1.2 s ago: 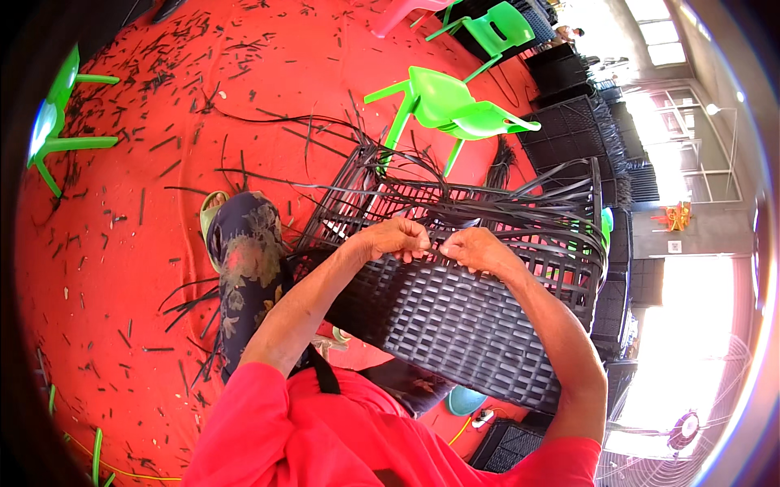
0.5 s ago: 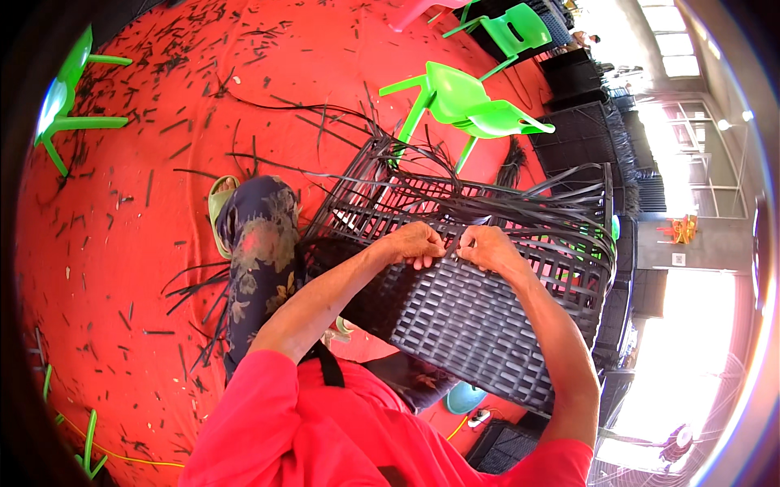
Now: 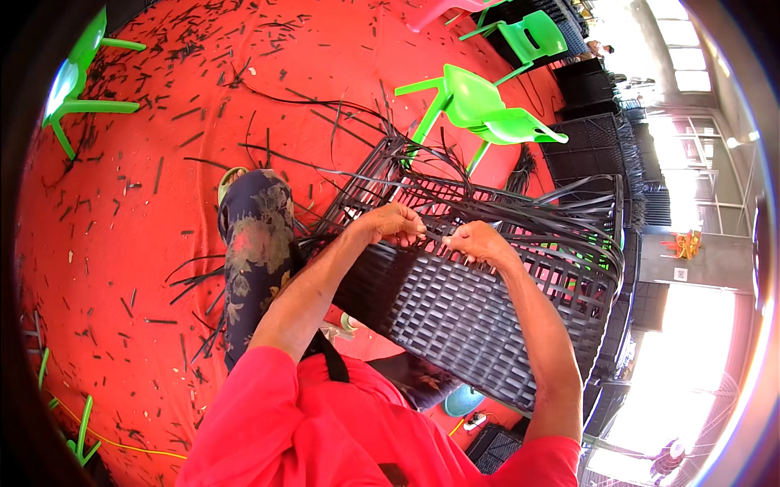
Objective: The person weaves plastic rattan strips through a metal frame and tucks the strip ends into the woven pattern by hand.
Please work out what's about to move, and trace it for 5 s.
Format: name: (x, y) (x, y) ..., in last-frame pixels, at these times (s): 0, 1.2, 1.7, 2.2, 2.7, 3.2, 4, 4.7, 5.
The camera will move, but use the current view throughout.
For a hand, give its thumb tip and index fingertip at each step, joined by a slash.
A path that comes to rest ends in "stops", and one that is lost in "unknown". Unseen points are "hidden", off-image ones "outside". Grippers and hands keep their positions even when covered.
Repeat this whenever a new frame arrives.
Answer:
black woven rattan chair frame: (473, 278) (474, 275) (476, 276) (473, 272) (466, 273) (468, 273) (476, 268) (502, 280) (500, 272)
black plastic rattan strip: (435, 236) (442, 244) (440, 240) (439, 235) (406, 229) (423, 240) (392, 218) (395, 222) (399, 223)
left hand: (423, 224)/(421, 232) (434, 246)/(435, 244) (431, 245)/(429, 245) (431, 237)/(425, 239) (403, 214)/(398, 221) (421, 236)/(418, 248) (388, 214)/(388, 218) (395, 206)/(394, 208) (389, 206)/(394, 210)
right hand: (446, 239)/(456, 248) (450, 250)/(450, 250) (449, 236)/(449, 239) (446, 227)/(445, 230) (418, 232)/(419, 240) (427, 232)/(433, 243) (522, 272)/(523, 245) (588, 368)/(600, 339) (595, 327)/(605, 303)

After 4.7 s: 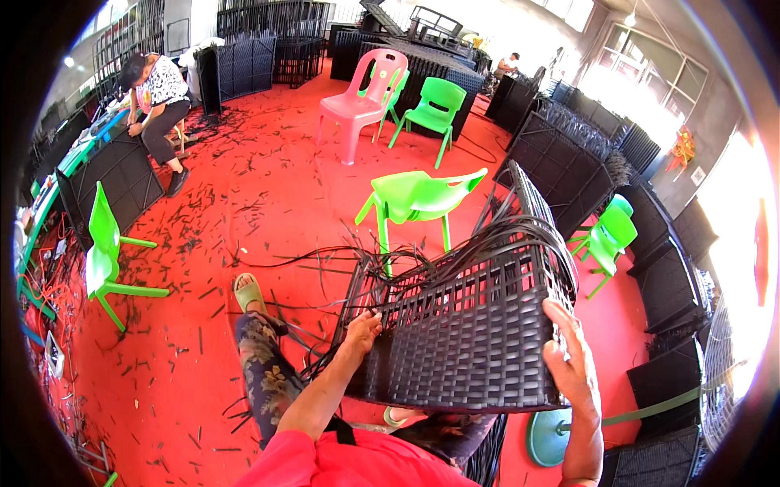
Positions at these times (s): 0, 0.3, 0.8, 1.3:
black woven rattan chair frame: (461, 317) (461, 312) (441, 309) (432, 315)
black plastic rattan strip: (383, 319) (388, 319) (308, 320) (292, 320)
left hand: (376, 307)/(377, 309) (374, 310)/(379, 311) (240, 299)/(240, 301) (233, 291)/(240, 288)
right hand: (548, 337)/(551, 305) (544, 298)/(549, 272) (530, 311)/(546, 272) (534, 300)/(546, 262)

